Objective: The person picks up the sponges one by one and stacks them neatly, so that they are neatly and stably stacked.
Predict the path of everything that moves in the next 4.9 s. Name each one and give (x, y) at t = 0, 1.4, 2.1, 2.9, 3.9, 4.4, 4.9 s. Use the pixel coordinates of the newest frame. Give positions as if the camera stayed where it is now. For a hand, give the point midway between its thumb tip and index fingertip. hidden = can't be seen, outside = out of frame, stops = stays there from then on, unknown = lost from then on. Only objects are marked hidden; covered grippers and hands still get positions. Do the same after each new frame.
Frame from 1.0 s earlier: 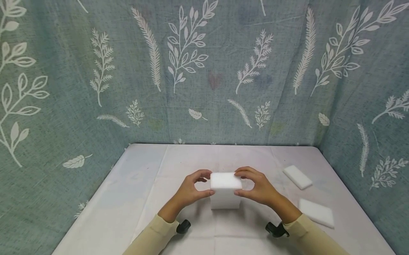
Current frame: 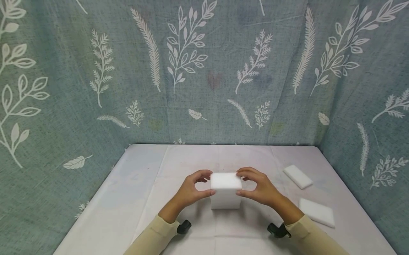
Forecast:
white rectangular sponge: (298, 177) (298, 177) (298, 177) (298, 177) (298, 177) (290, 173) (282, 173)
right hand: (229, 184) (252, 177) (270, 174) (280, 176) (294, 179) (286, 176) (277, 175)

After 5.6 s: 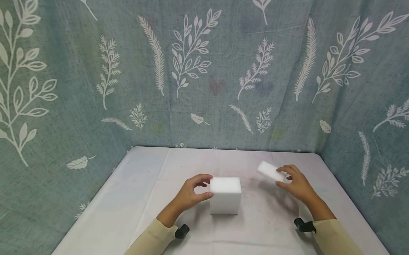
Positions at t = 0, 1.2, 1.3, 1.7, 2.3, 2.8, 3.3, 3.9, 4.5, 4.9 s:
white rectangular sponge: (272, 173) (260, 167) (258, 167) (256, 168) (253, 170) (248, 170) (243, 173) (237, 175) (230, 179) (228, 180)
right hand: (268, 175) (257, 171) (256, 171) (255, 172) (252, 173) (248, 173) (242, 176) (237, 178) (230, 181) (228, 182)

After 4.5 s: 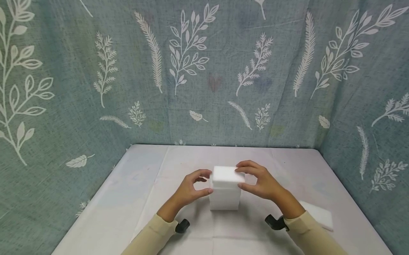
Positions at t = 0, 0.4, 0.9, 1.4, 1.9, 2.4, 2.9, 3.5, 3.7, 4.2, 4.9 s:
right hand: (229, 177) (227, 179) (226, 180) (225, 180) (225, 180) (225, 182) (225, 180) (225, 181) (226, 180) (240, 183) (256, 188)

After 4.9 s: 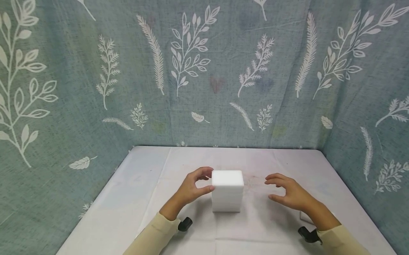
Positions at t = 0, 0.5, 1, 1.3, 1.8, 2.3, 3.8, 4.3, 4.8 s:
white rectangular sponge: (308, 217) (308, 217) (308, 217) (308, 217) (308, 217) (314, 213) (301, 200) (298, 195) (296, 193)
right hand: (258, 189) (266, 192) (275, 197) (280, 200) (293, 211) (302, 216) (289, 199) (281, 191) (274, 189)

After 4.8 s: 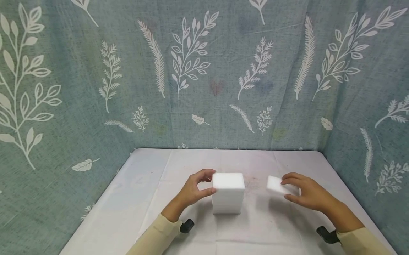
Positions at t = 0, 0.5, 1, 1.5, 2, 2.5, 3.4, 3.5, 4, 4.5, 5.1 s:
white rectangular sponge: (283, 187) (277, 182) (271, 175) (258, 172) (248, 173) (238, 175) (230, 177) stops
right hand: (274, 190) (270, 184) (264, 178) (251, 176) (241, 177) (231, 179) (223, 180) stops

